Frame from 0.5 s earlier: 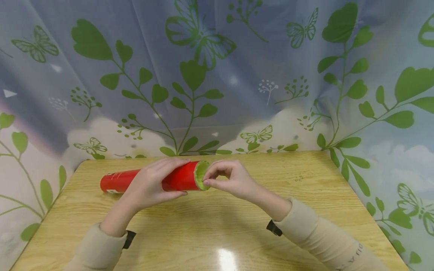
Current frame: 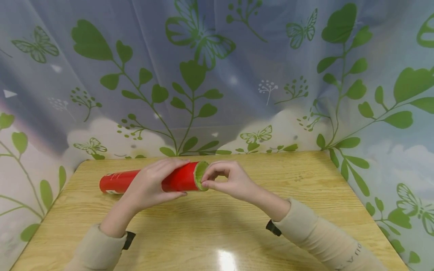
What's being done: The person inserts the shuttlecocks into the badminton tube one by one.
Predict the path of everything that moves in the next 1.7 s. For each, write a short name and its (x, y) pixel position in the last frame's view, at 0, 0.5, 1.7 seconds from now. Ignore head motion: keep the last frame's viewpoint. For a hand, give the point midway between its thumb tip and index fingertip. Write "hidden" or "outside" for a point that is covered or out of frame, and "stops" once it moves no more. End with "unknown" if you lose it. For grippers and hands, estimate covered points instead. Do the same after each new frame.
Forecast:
right hand: (204, 182) (215, 176) unknown

